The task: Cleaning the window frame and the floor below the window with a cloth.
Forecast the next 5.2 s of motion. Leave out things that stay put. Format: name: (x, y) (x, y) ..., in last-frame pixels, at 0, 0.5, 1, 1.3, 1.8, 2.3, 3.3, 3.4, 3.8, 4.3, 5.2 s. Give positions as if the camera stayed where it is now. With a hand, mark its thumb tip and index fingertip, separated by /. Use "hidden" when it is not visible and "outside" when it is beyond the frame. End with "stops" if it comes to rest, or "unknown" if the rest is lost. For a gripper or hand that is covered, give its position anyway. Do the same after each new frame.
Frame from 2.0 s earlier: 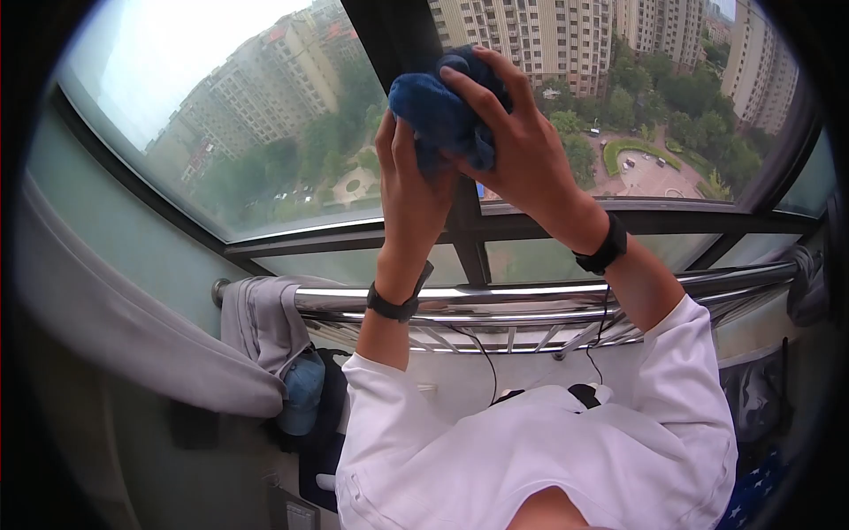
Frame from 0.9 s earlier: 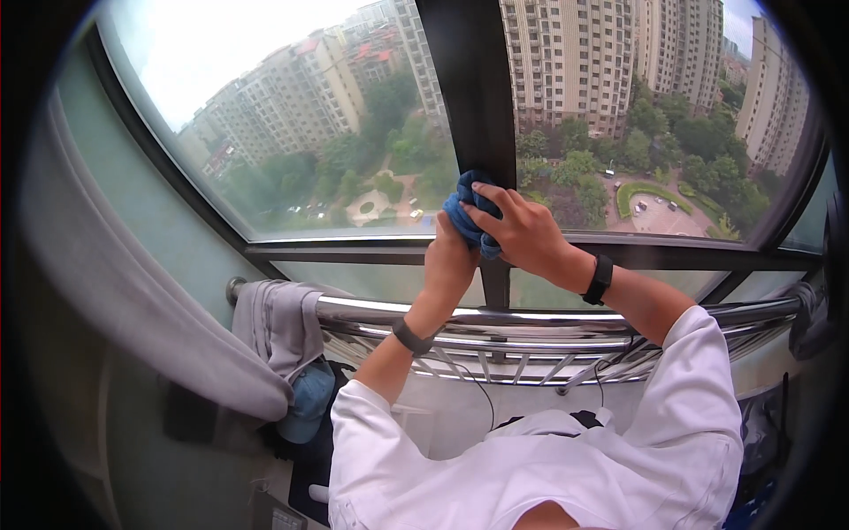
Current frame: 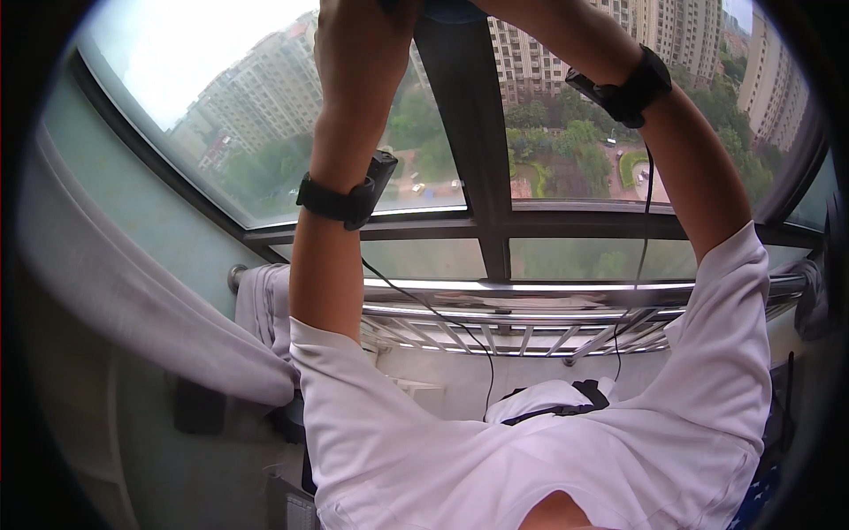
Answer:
blue cloth: (448, 9) (467, 204) (535, 239) (616, 241) (729, 240) (766, 237) (792, 208) (799, 195) (784, 216) (753, 278) (586, 290)
left hand: outside (485, 233)/(452, 206) (557, 260)/(524, 238) (633, 258)/(605, 236) (728, 259)/(717, 232) (760, 249)/(754, 224) (791, 227)/(792, 183) (799, 219)/(800, 173) (776, 233)/(782, 194) (747, 297)/(746, 259) (587, 315)/(566, 292)
right hand: outside (489, 224)/(466, 197) (552, 252)/(540, 230) (627, 252)/(620, 227) (734, 248)/(736, 229) (773, 241)/(776, 224) (793, 204)/(795, 193) (799, 192)/(799, 182) (786, 214)/(793, 206) (755, 275)/(759, 260) (588, 286)/(591, 261)

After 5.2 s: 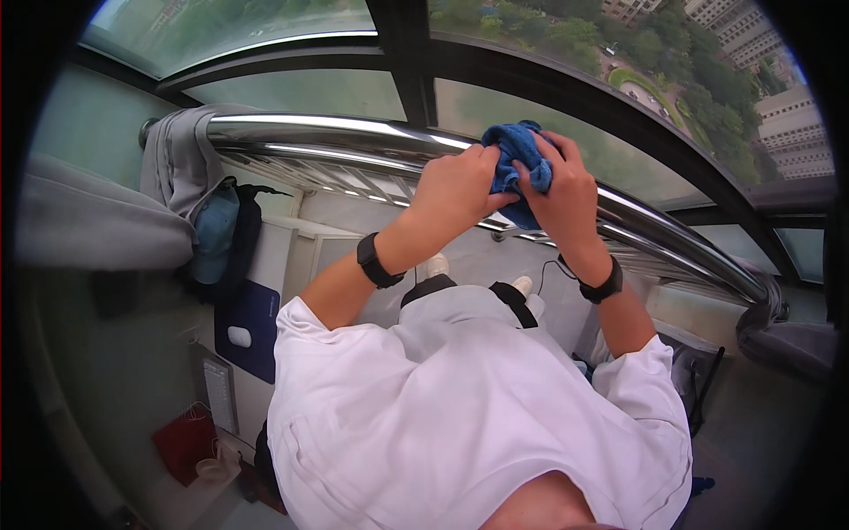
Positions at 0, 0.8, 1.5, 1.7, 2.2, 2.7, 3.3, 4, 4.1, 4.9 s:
blue cloth: (517, 167) (409, 140) (466, 142) (522, 157) (640, 256) (621, 248) (659, 260) (707, 290) (701, 288) (742, 285)
left hand: (512, 199)/(491, 161) (414, 169)/(392, 112) (476, 178)/(450, 121) (526, 194)/(513, 137) (624, 272)/(633, 239) (613, 264)/(615, 230) (660, 273)/(660, 249) (715, 295)/(716, 278) (707, 293)/(708, 275) (733, 293)/(747, 266)
right hand: (520, 163)/(534, 133) (414, 152)/(423, 113) (466, 170)/(482, 126) (523, 187)/(541, 147) (639, 279)/(664, 254) (621, 266)/(639, 240) (660, 259)/(665, 253) (708, 279)/(709, 275) (701, 280)/(705, 276) (740, 292)/(753, 277)

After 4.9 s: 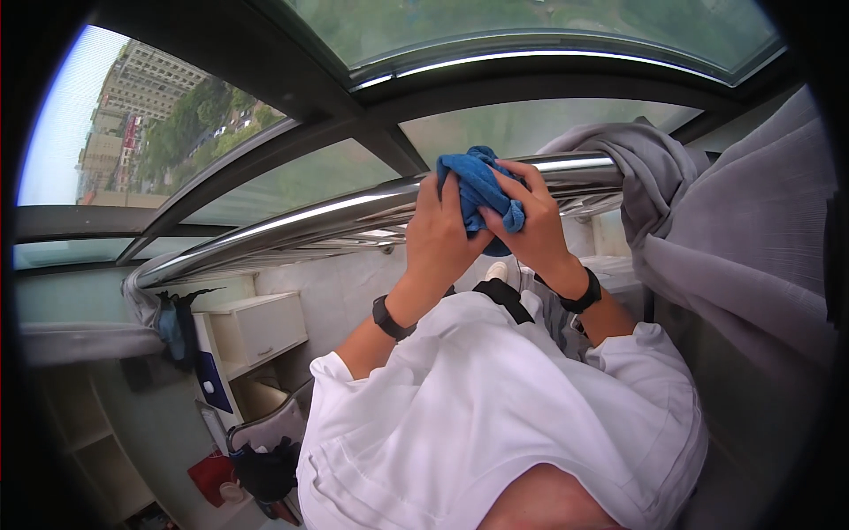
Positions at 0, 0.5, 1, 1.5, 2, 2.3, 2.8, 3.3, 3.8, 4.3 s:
blue cloth: (479, 195) (575, 172) (429, 192) (532, 171) (311, 212) (216, 250) (305, 205) (294, 224) (322, 212) (280, 233)
left hand: (483, 214)/(451, 164) (575, 189)/(556, 162) (436, 200)/(406, 192) (531, 192)/(507, 166) (313, 226)/(298, 216) (213, 249)/(209, 248) (307, 221)/(290, 214) (302, 235)/(282, 227) (327, 223)/(304, 214) (288, 236)/(268, 235)
right hand: (487, 207)/(491, 168) (585, 164)/(590, 147) (432, 189)/(431, 160) (535, 168)/(545, 156) (303, 210)/(318, 193) (209, 250)/(211, 231) (297, 200)/(321, 189) (285, 224)/(292, 197) (312, 212)/(329, 194) (278, 234)/(277, 211)

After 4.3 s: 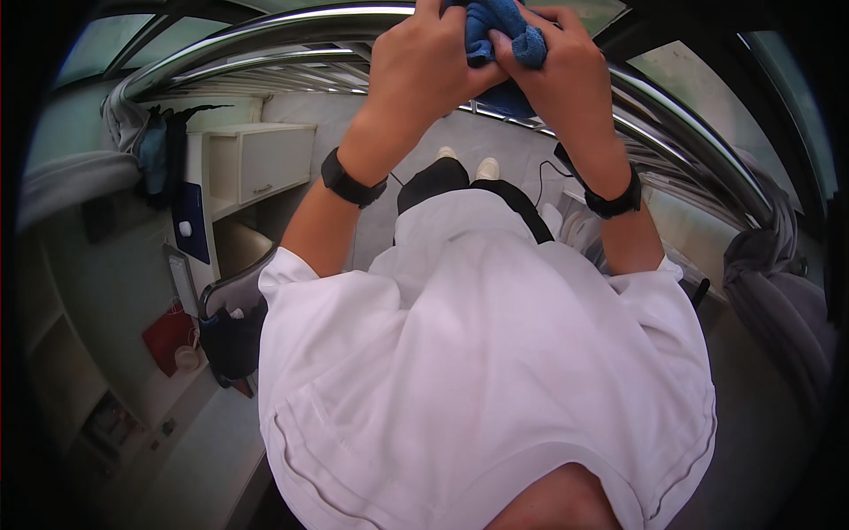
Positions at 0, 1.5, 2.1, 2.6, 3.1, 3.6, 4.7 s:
blue cloth: (495, 37) (210, 59) (260, 28) (258, 98) (373, 78) (268, 71) (313, 75)
left hand: (503, 48)/(460, 28) (213, 53)/(199, 51) (260, 43)/(249, 28) (268, 110)/(250, 89) (371, 78)/(365, 54) (269, 70)/(258, 56) (317, 79)/(303, 63)
right hand: (502, 37)/(516, 8) (206, 48)/(210, 28) (255, 28)/(275, 5) (262, 108)/(254, 78) (374, 74)/(391, 56) (267, 68)/(282, 61) (314, 76)/(323, 53)

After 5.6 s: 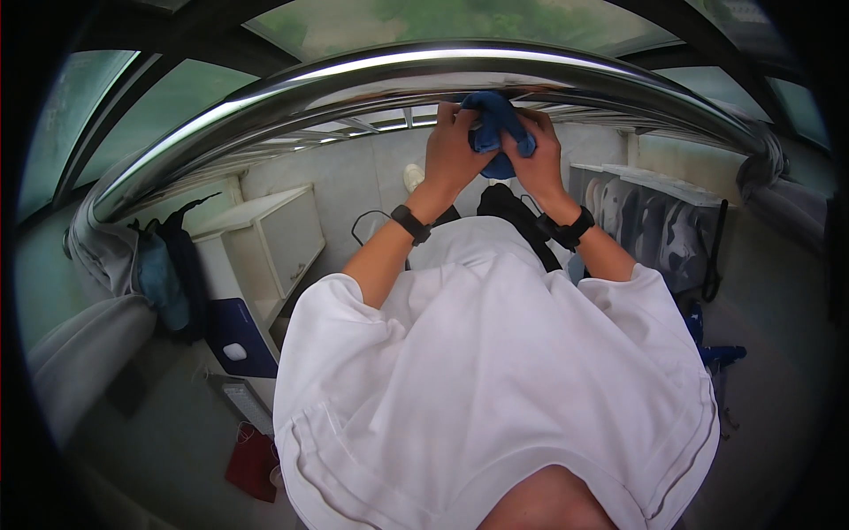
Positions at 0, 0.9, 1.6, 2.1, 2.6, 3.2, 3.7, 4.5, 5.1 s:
blue cloth: (496, 129) (634, 116) (613, 108) (578, 189) (543, 181) (535, 165) (509, 154) (507, 162) (516, 169)
left hand: (494, 141)/(479, 112) (631, 118)/(630, 98) (606, 119)/(605, 94) (567, 190)/(577, 174) (534, 181)/(544, 173) (528, 164)/(538, 158) (499, 154)/(504, 147) (502, 160)/(506, 154) (510, 168)/(515, 162)
right hand: (506, 135)/(514, 112) (636, 108)/(641, 97) (615, 119)/(624, 102) (583, 194)/(589, 191) (547, 185)/(552, 184) (536, 167)/(542, 168) (508, 161)/(518, 151) (509, 168)/(518, 160) (517, 172)/(526, 168)

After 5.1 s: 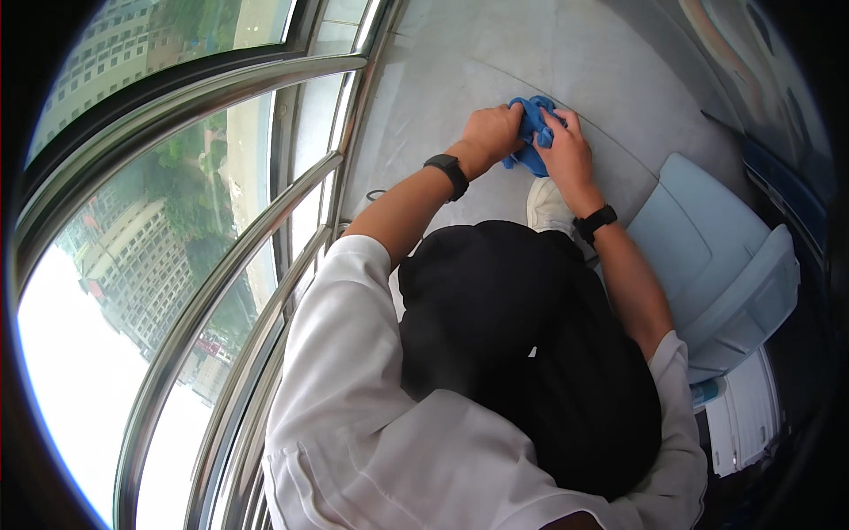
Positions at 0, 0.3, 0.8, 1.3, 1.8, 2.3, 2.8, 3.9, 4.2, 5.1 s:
blue cloth: (532, 131) (500, 140) (505, 137) (510, 137) (533, 113) (503, 141) (507, 126) (549, 108) (505, 151) (517, 120)
left hand: (521, 140)/(514, 116) (487, 153)/(478, 130) (491, 145)/(484, 120) (497, 147)/(489, 126) (523, 114)/(515, 98) (489, 147)/(480, 130) (492, 134)/(488, 115) (534, 102)/(531, 91) (493, 156)/(486, 141) (498, 119)/(493, 109)
right hand: (537, 137)/(543, 109) (512, 148)/(506, 116) (514, 145)/(510, 113) (516, 142)/(513, 114) (538, 109)/(545, 86) (515, 145)/(508, 118) (517, 132)/(521, 102) (559, 113)/(568, 87) (517, 161)/(518, 131) (527, 129)/(530, 99)

